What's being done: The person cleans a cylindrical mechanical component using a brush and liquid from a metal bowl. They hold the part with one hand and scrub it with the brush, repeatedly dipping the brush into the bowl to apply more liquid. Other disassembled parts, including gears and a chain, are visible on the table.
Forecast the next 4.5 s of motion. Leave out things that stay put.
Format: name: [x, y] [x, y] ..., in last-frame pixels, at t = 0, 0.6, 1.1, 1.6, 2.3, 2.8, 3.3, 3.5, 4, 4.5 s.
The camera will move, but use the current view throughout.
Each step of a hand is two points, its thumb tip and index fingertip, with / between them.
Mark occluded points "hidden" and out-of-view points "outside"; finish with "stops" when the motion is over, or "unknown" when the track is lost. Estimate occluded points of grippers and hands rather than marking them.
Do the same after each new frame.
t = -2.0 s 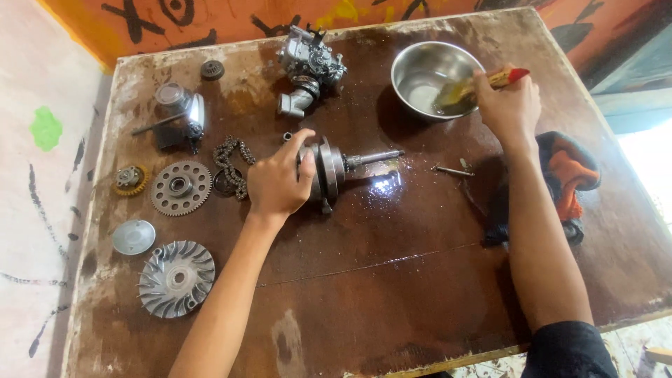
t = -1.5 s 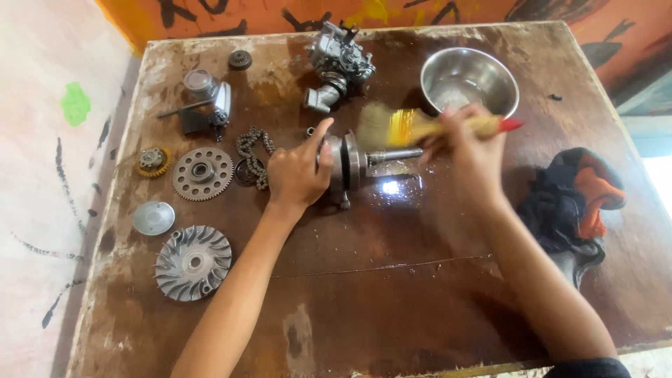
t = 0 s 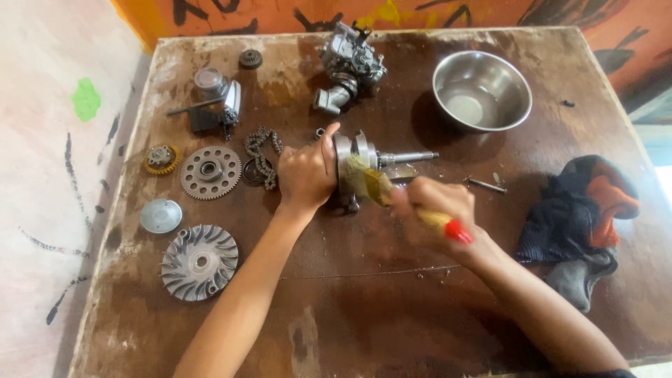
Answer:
wooden paintbrush with red tip: [404, 201] [444, 155] [439, 152] [436, 160] [434, 155] [431, 162] [427, 173] [431, 173] [408, 191] [410, 184]
right hand: [402, 180]/[418, 198] [430, 140]/[437, 162] [431, 130]/[443, 154] [431, 134]/[434, 154] [432, 137]/[437, 159] [432, 146]/[436, 167] [432, 159]/[437, 180] [426, 162]/[424, 179] [399, 182]/[407, 199] [406, 177]/[410, 193]

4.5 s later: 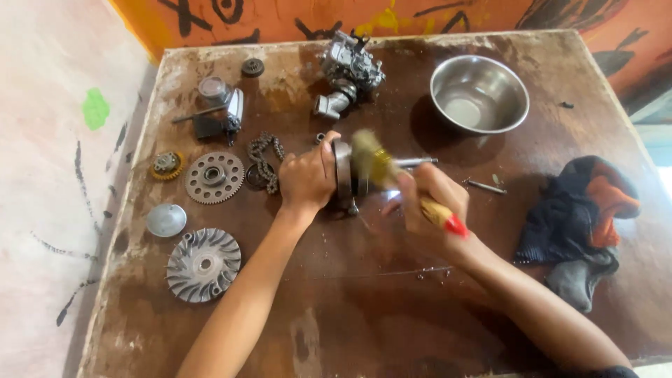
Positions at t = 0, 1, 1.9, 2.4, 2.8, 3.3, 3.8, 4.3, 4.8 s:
wooden paintbrush with red tip: [405, 187] [398, 195] [407, 210] [403, 211] [390, 224] [402, 212] [393, 213] [388, 208] [403, 219]
right hand: [402, 180]/[406, 196] [391, 191]/[406, 209] [390, 190]/[406, 211] [386, 194]/[406, 216] [382, 219]/[396, 232] [383, 218]/[401, 230] [386, 238]/[395, 236] [388, 224]/[391, 225] [396, 206]/[421, 230]

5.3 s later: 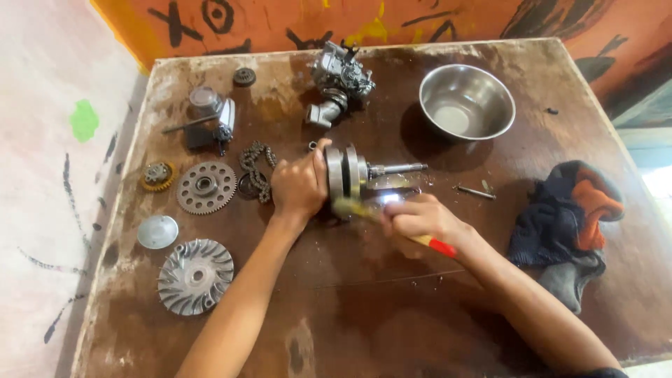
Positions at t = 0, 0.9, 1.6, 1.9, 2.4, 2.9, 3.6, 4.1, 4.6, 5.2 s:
wooden paintbrush with red tip: [391, 225] [392, 207] [387, 225] [407, 195] [413, 196] [457, 137] [498, 88] [410, 166] [388, 192] [385, 209]
right hand: [388, 204]/[410, 222] [375, 213]/[384, 218] [382, 202]/[406, 215] [387, 179]/[413, 201] [395, 181]/[421, 201] [448, 118]/[449, 132] [512, 69]/[517, 79] [394, 153]/[408, 175] [375, 183]/[398, 203] [379, 191]/[404, 210]

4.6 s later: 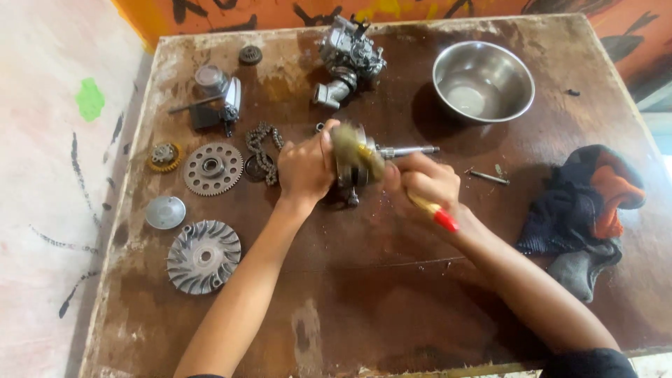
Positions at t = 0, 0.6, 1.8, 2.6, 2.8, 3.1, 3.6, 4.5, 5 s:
wooden paintbrush with red tip: [393, 182] [389, 198] [397, 197] [401, 200] [401, 194] [408, 198] [430, 164] [439, 146] [437, 149]
right hand: [379, 171]/[403, 193] [383, 180]/[408, 200] [390, 196]/[404, 202] [397, 185]/[420, 200] [401, 195]/[418, 204] [402, 182]/[419, 196] [427, 137]/[439, 162] [434, 128]/[444, 150] [433, 124]/[440, 145]

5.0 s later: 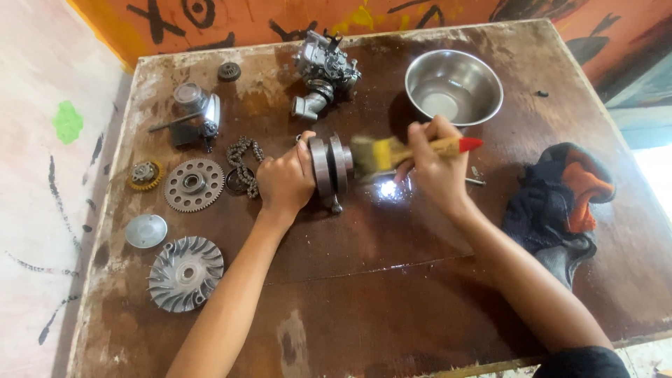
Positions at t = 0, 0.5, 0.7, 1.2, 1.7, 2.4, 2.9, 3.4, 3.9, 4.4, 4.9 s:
wooden paintbrush with red tip: [414, 152] [403, 169] [399, 168] [406, 163] [415, 158] [406, 168] [406, 190] [409, 179] [411, 175] [412, 169] [409, 169]
right hand: [408, 128]/[417, 148] [401, 144]/[413, 164] [394, 150]/[405, 171] [399, 144]/[409, 168] [406, 140]/[412, 162] [400, 152]/[404, 169] [403, 163]/[415, 181] [409, 148]/[419, 171] [401, 148]/[414, 171] [406, 142]/[419, 165] [409, 144]/[418, 166]

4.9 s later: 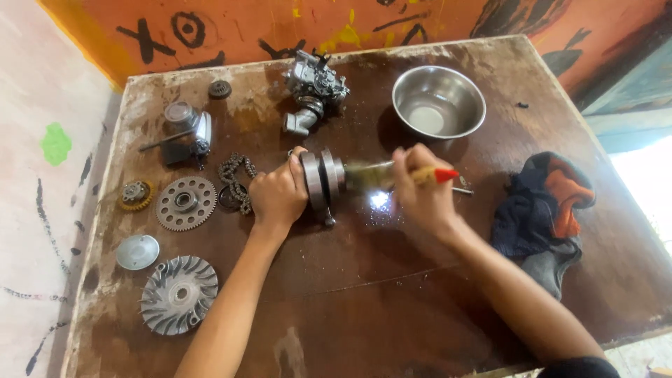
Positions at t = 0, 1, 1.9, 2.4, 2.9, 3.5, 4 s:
wooden paintbrush with red tip: [400, 176] [400, 157] [404, 167] [403, 174] [403, 171] [410, 172] [413, 165]
steel crankshaft: [322, 178] [319, 164] stops
left hand: [293, 158]/[303, 154] [294, 151]/[299, 131] [307, 158]/[300, 136] stops
right hand: [399, 152]/[408, 174] [400, 137]/[406, 152] [411, 150]/[409, 165] [405, 154]/[412, 177] [404, 153]/[408, 170] [408, 154]/[411, 170] [411, 146]/[415, 162]

